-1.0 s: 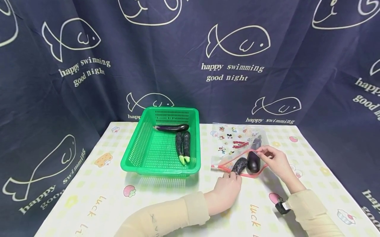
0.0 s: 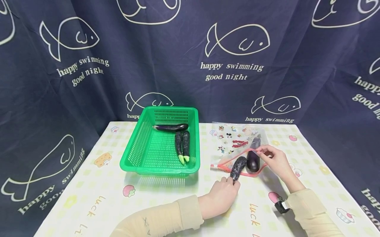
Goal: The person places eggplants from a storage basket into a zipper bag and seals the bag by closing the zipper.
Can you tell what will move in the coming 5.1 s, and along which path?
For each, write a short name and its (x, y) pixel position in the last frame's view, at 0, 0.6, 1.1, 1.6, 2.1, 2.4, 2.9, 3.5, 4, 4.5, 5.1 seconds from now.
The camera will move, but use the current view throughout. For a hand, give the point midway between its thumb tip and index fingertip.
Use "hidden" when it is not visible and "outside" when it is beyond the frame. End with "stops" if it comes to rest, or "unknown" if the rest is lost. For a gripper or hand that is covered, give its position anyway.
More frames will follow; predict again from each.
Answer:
dark zucchini with light green stem: (237, 169) (238, 165) (238, 163) (240, 161) (240, 159) (240, 158) (241, 157) (242, 154) (242, 153) stops
left hand: (237, 190) (238, 185) (239, 179) (243, 177) (243, 176) (245, 175) (247, 173) (249, 172) (250, 169) stops

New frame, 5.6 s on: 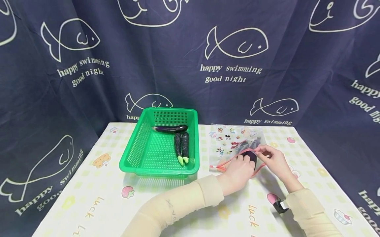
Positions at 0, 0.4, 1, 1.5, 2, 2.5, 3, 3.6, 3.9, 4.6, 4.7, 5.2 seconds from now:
left hand: (252, 169) (251, 169) (247, 160) (231, 147) (214, 133) (195, 126) (185, 127) (178, 130) (176, 131) (176, 132) (176, 132) (173, 133)

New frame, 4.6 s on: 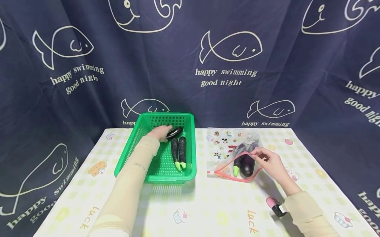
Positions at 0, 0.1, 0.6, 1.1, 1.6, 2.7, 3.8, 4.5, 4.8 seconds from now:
long glossy purple eggplant: (170, 135) (170, 135) (168, 138) (165, 141) (164, 141) (163, 136) (184, 150) (201, 157) (210, 161)
left hand: (173, 136) (173, 136) (170, 138) (165, 142) (166, 139) (170, 131) (191, 141) (206, 152) (213, 158)

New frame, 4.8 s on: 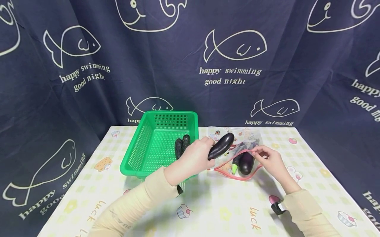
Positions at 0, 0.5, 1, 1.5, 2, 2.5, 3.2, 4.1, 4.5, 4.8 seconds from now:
long glossy purple eggplant: (216, 151) (227, 164) (233, 172) (235, 174) stops
left hand: (216, 155) (228, 169) (235, 174) (236, 179) (237, 181) (238, 182) (236, 179) (235, 181) stops

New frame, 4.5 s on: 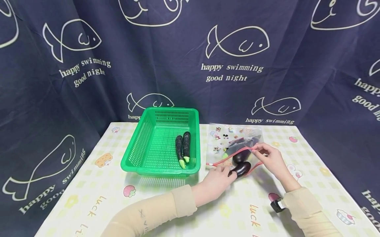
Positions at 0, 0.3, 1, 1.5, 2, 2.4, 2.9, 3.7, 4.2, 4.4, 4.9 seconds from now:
long glossy purple eggplant: (238, 171) (238, 171) (238, 171) (239, 169) (240, 168) (242, 166) stops
left hand: (234, 180) (234, 181) (236, 181) (237, 180) (238, 178) (240, 176) (242, 174) (242, 174) (236, 176) stops

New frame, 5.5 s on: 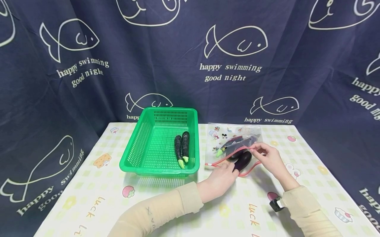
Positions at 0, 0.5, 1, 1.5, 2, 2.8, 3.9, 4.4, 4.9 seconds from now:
long glossy purple eggplant: (240, 163) (242, 161) (243, 159) (244, 157) stops
left hand: (236, 176) (238, 175) (241, 173) (244, 171) (245, 169) (246, 165) (245, 168) (244, 169) (241, 169)

